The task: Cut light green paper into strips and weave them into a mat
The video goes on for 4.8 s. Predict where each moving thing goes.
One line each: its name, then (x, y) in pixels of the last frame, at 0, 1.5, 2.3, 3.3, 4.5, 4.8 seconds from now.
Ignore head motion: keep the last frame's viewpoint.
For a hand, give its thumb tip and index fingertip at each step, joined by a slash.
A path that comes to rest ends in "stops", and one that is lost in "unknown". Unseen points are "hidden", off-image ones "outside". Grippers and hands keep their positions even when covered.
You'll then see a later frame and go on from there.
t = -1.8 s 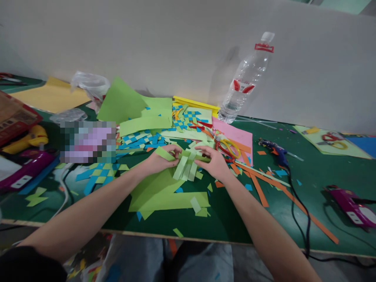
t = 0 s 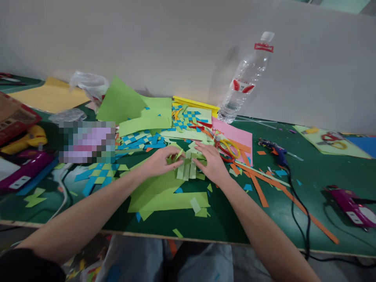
green paper strip: (175, 157) (175, 161) (173, 157) (187, 165) stops
left hand: (184, 162)/(185, 159) (184, 170)/(189, 156) (182, 159)/(182, 152) (182, 162)/(180, 161) (180, 158)/(178, 164) (181, 161)/(178, 167)
right hand: (193, 159)/(192, 148) (188, 170)/(187, 157) (188, 169)/(188, 162) (185, 177)/(184, 169) (183, 182)/(184, 168) (184, 180)/(184, 169)

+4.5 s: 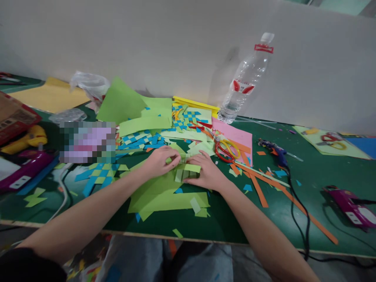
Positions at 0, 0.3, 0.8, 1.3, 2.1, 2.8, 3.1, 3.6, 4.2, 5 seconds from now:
green paper strip: (187, 167) (189, 166) (187, 165) (188, 170) (189, 173) (189, 174) (190, 174) (189, 173) stops
left hand: (180, 158)/(178, 164) (181, 161)/(178, 167) (182, 165)/(179, 170) (184, 166)/(178, 172) (184, 166)/(183, 170) (184, 171)/(188, 160) (182, 178)/(187, 151) (179, 177)/(185, 151) (177, 174)/(185, 153) (179, 176)/(186, 154)
right hand: (183, 182)/(184, 168) (184, 180)/(184, 169) (186, 172)/(185, 168) (188, 165)/(187, 161) (193, 157)/(188, 165) (193, 168)/(191, 155) (197, 185)/(192, 153) (198, 181)/(191, 157) (199, 177)/(191, 156) (198, 178)/(191, 154)

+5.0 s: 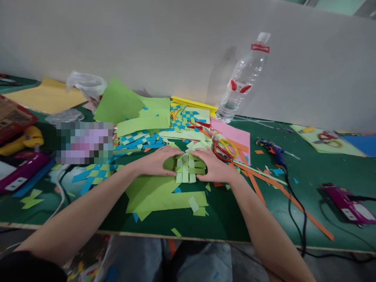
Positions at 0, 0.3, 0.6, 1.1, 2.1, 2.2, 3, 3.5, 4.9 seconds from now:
left hand: (177, 176)/(185, 153) (178, 175)/(186, 153) (177, 174)/(187, 156) (178, 176)/(187, 160) (177, 174)/(185, 155) (177, 175)/(184, 152) (177, 174)/(183, 153) (177, 168)/(184, 153) (174, 160)/(181, 156)
right hand: (197, 177)/(189, 154) (196, 177)/(189, 154) (197, 176)/(189, 155) (197, 179)/(190, 162) (196, 179)/(190, 162) (195, 178)/(191, 162) (197, 176)/(192, 164) (198, 172)/(192, 163) (194, 166)/(192, 165)

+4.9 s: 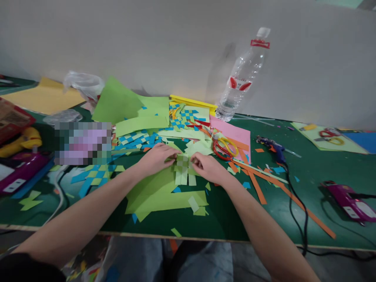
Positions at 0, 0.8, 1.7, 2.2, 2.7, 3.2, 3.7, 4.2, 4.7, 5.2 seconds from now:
woven green paper mat: (185, 167) (185, 167) (186, 167) (186, 154) (186, 153) (184, 157) (186, 161) (186, 165) stops
left hand: (174, 160)/(181, 156) (175, 159)/(183, 154) (175, 159)/(192, 162) (177, 156)/(180, 157) (181, 159)/(181, 159) (181, 153)/(174, 141) (175, 147)/(171, 135) (181, 176)/(185, 158) (181, 180)/(187, 155) (183, 176)/(187, 152)
right hand: (194, 166)/(191, 164) (195, 166)/(191, 165) (197, 162)/(195, 162) (200, 149)/(195, 156) unknown

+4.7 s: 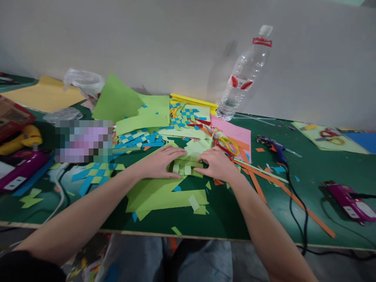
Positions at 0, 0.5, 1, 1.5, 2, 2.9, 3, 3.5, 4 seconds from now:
left hand: (182, 178)/(188, 154) (184, 175)/(188, 151) (185, 174)/(187, 150) (183, 175)/(186, 154) (184, 174)/(185, 150) (178, 159)/(181, 154) (178, 159)/(181, 154) (178, 159)/(181, 153) (181, 164)/(183, 159)
right hand: (194, 169)/(200, 165) (195, 169)/(197, 163) (190, 167)/(188, 153) (194, 160)/(194, 153) (192, 162)/(191, 152) (182, 173)/(180, 155) (182, 175)/(179, 156) (183, 174)/(181, 155) (192, 168)/(195, 164)

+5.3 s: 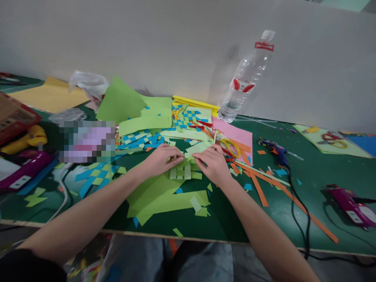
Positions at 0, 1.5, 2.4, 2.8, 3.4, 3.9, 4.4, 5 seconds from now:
left hand: (184, 159)/(185, 160) (184, 153)/(181, 160) (183, 152)/(182, 158) (182, 151)/(181, 157) (181, 152)/(182, 156) (182, 154)/(182, 156) (181, 162)/(182, 158) (178, 162)/(180, 158)
right hand: (196, 157)/(192, 158) (198, 165)/(195, 167) (181, 166)/(180, 162) (181, 168)/(179, 159) (180, 170)/(182, 160) (184, 169)/(178, 161) (185, 169)/(178, 160) (186, 168)/(183, 165)

